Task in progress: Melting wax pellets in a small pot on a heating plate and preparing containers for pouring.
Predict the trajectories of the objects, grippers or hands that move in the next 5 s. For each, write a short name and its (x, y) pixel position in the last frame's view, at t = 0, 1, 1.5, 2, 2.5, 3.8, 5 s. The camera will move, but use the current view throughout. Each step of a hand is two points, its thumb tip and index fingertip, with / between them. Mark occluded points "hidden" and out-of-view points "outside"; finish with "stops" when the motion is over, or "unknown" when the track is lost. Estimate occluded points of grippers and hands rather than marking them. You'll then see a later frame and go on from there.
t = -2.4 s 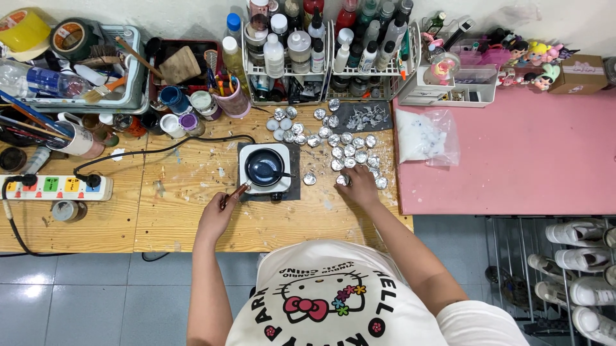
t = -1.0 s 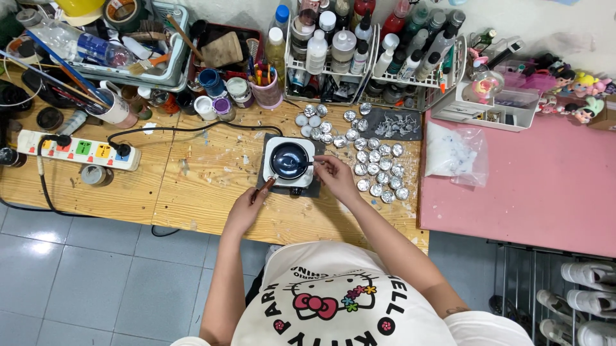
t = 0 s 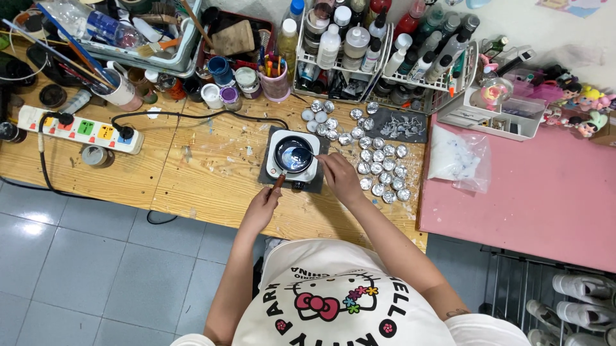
right hand: (320, 163)/(318, 158) (340, 145)/(332, 147) (318, 163)/(314, 156) (322, 157)/(317, 156) (328, 152)/(323, 147) stops

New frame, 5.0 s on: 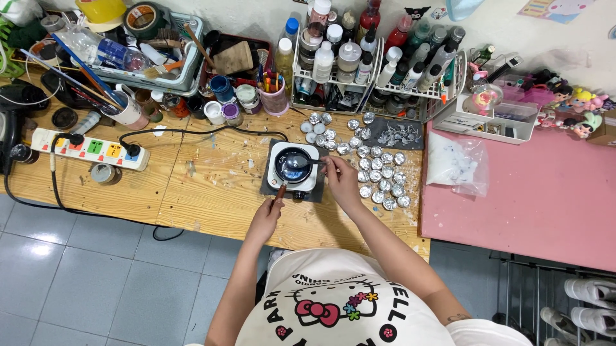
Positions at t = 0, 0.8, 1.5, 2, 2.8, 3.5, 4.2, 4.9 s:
right hand: (328, 162)/(323, 159) (322, 165)/(316, 167) (322, 166)/(318, 160) (315, 175)/(312, 170) (316, 172)/(312, 166) (326, 166)/(320, 166) (323, 172)/(319, 165) (320, 185)/(313, 174)

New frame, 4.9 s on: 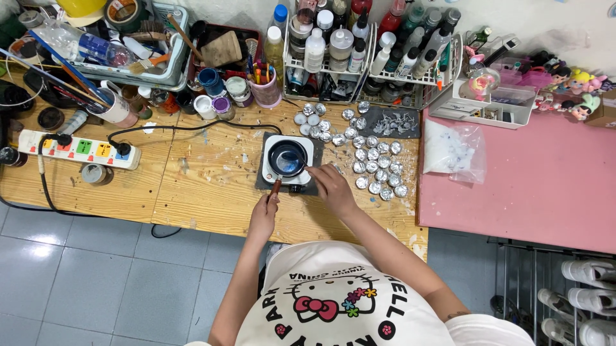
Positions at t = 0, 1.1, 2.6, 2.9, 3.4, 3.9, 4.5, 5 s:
small black pot with wooden handle: (287, 159) (301, 163) (328, 199) stops
dark stirring spoon: (299, 165) (315, 168) (341, 196) (344, 200) stops
left hand: (274, 196)/(277, 203) (291, 202)/(291, 208) (310, 234)/(308, 235) stops
right hand: (315, 179)/(307, 169) (328, 178)/(324, 170) (356, 207)/(352, 200) (360, 200)/(356, 199) (368, 197)/(361, 196) (371, 197)/(364, 197) (369, 197)/(364, 196) (361, 199)/(357, 197)

